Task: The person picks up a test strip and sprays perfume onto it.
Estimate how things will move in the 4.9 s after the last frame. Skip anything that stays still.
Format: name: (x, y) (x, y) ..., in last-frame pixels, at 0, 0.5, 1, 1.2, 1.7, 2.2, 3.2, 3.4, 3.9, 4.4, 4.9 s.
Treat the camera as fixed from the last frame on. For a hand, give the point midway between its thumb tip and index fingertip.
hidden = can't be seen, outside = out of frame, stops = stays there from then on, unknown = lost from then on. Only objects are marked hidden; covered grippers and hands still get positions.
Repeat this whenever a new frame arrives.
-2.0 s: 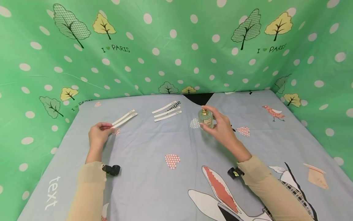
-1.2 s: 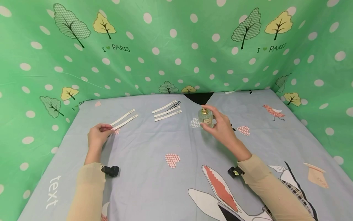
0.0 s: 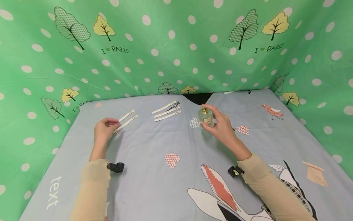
left hand: (115, 123) (121, 120) (127, 118) (130, 117) (136, 117) (143, 118) (152, 120) (152, 121) (152, 121) (153, 120) (151, 119)

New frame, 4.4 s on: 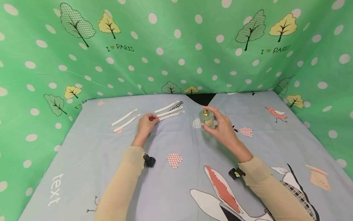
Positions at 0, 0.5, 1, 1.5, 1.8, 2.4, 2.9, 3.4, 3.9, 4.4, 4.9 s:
white paper test strip: (172, 115) (170, 113) (169, 112) (169, 111) (171, 111) (173, 111) (176, 111) (179, 112) (182, 113) (181, 113) (177, 113)
left hand: (155, 120) (154, 118) (153, 117) (153, 117) (154, 116) (156, 117) (158, 117) (161, 118) (163, 119) (162, 119) (159, 119)

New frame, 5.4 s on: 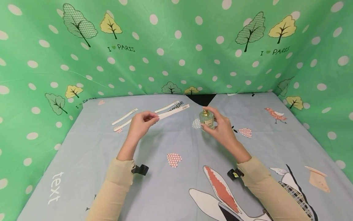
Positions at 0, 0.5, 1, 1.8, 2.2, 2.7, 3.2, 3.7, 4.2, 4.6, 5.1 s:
white paper test strip: (174, 112) (170, 112) (166, 113) (158, 115) (154, 116) (147, 118) (141, 121) (132, 124) (127, 129) stops
left hand: (156, 118) (152, 119) (147, 119) (139, 123) (135, 124) (129, 126) (123, 129) (116, 132) (111, 131) (119, 124) (139, 117)

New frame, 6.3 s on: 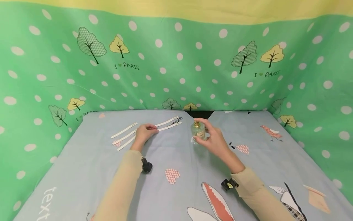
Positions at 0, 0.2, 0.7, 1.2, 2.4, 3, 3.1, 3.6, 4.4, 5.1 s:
white paper test strip: (170, 126) (170, 127) (170, 127) (170, 126) (170, 121) (173, 119) (174, 119) (177, 120) (177, 122) (160, 125)
left hand: (155, 131) (154, 131) (154, 132) (155, 131) (155, 126) (156, 127) (157, 127) (159, 128) (160, 129) (142, 133)

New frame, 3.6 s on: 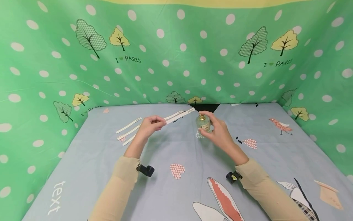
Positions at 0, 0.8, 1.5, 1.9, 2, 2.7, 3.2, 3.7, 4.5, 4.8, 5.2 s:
glass perfume bottle: (204, 124) (206, 123) (207, 125) (207, 125) (207, 125) (207, 125) (207, 125) (207, 125) (208, 124) (210, 125) (211, 124)
white paper test strip: (180, 115) (181, 118) (163, 121) (150, 127) (148, 128) (140, 137) (137, 140) stops
left hand: (163, 123) (164, 124) (146, 129) (135, 135) (133, 137) (124, 146) (124, 131) (145, 115) (158, 117) stops
right hand: (198, 121) (201, 120) (202, 122) (202, 122) (202, 122) (202, 122) (202, 122) (202, 122) (203, 121) (205, 121) (206, 121)

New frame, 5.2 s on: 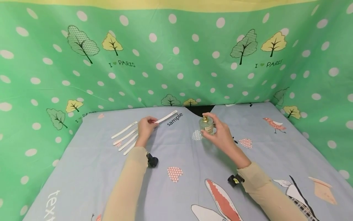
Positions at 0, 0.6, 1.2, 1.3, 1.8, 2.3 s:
glass perfume bottle: (206, 126) (204, 125) (202, 125) (201, 125) (199, 126) hidden
white paper test strip: (167, 117) (166, 115) (172, 118) (173, 119) (176, 121) hidden
right hand: (201, 123) (200, 122) (196, 122) (196, 123) (193, 123) unknown

